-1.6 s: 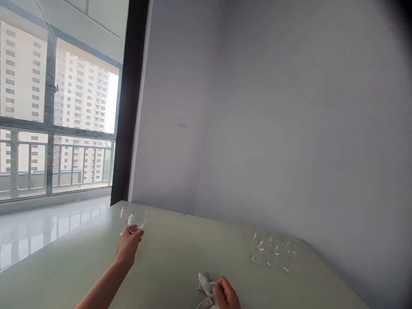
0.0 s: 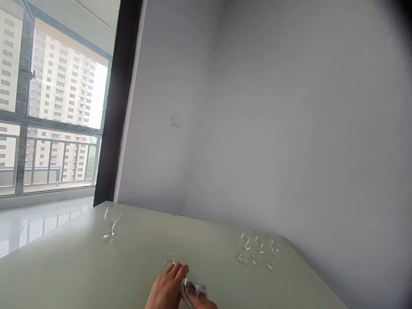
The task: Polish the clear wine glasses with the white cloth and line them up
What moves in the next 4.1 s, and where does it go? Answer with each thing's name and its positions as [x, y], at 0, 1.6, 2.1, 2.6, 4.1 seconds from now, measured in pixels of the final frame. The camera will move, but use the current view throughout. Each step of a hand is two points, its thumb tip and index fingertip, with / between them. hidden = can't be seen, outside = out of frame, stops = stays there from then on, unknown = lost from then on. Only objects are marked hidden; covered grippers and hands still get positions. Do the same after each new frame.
clear wine glass: [180, 276] [193, 280] [195, 284] [196, 286] [201, 276]
white cloth: hidden [197, 289] [201, 296] [203, 302] [205, 301]
left hand: [174, 286]/[188, 273] [188, 283]/[196, 267] [188, 293]/[198, 276] [185, 294]/[195, 284] [187, 284]/[193, 273]

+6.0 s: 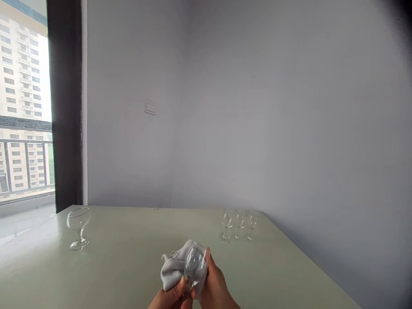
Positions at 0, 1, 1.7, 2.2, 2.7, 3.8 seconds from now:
clear wine glass: [194, 269] [181, 258] [175, 260] [173, 259] [169, 256] [155, 254]
white cloth: [178, 268] [182, 267] [187, 277] [179, 281] [171, 277] [174, 296]
right hand: [209, 247]/[190, 263] [176, 285]/[173, 273] [194, 264]/[187, 258] [178, 305]/[171, 288] [168, 308]/[163, 292] [188, 271]/[180, 289]

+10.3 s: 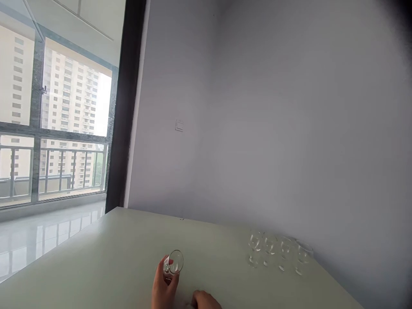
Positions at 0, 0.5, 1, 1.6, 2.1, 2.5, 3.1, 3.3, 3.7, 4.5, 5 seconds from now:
clear wine glass: [173, 264] [171, 261] [187, 237] [190, 240] [194, 240] [191, 235] [203, 242] [204, 247] stops
white cloth: [199, 291] [208, 267] [224, 249] [200, 245] [212, 252] [200, 247] [210, 264] [211, 257] [211, 262] stops
left hand: [179, 269]/[171, 260] [175, 263]/[169, 253] [187, 243]/[183, 231] [194, 246]/[195, 231] [193, 245]/[191, 230] [187, 243]/[190, 227] [195, 246]/[205, 234] [200, 258]/[203, 242] [197, 255]/[200, 241] [196, 256]/[201, 247] [195, 256]/[196, 246]

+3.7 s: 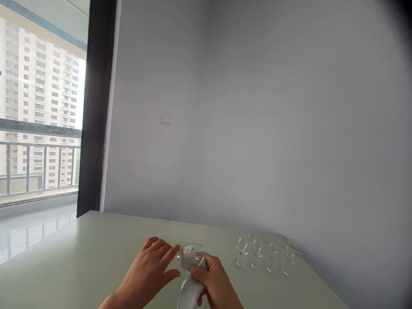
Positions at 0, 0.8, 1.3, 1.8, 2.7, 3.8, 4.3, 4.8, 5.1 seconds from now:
clear wine glass: [185, 257] [186, 264] [184, 263] [181, 281] [169, 301] [179, 272] [190, 277] [180, 266] [175, 265]
white cloth: [192, 279] [193, 281] [193, 279] [191, 283] hidden [185, 256] [197, 266] [179, 272] [183, 272]
left hand: [176, 270]/[181, 252] [174, 273]/[181, 260] [173, 273]/[176, 259] [171, 289]/[169, 291] outside [179, 282]/[180, 280] unknown
right hand: [191, 271]/[188, 263] [192, 274]/[189, 268] [188, 281]/[188, 277] outside/[189, 297] unknown

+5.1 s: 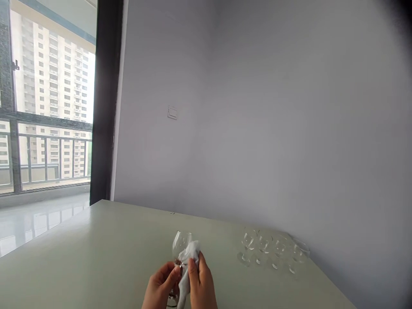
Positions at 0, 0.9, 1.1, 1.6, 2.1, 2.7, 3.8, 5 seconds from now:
clear wine glass: [180, 255] [179, 253] [176, 253] [175, 251] [175, 257] [157, 251] [160, 249] [163, 261]
white cloth: [188, 262] [173, 270] [170, 291] [176, 292] [177, 300] [155, 304] [169, 291] [176, 291]
left hand: [181, 267]/[180, 279] [163, 258]/[174, 274] [165, 257]/[175, 262] [170, 257]/[175, 250] [176, 268]/[182, 263] [165, 252]/[161, 249] [166, 252]/[169, 261] [177, 268]/[173, 267]
right hand: [192, 257]/[190, 251] [172, 288]/[164, 276] [176, 288]/[169, 291] [176, 268]/[172, 259] [171, 278]/[165, 277] [165, 306]/[158, 302] [179, 284]/[169, 277] [173, 276]/[163, 281]

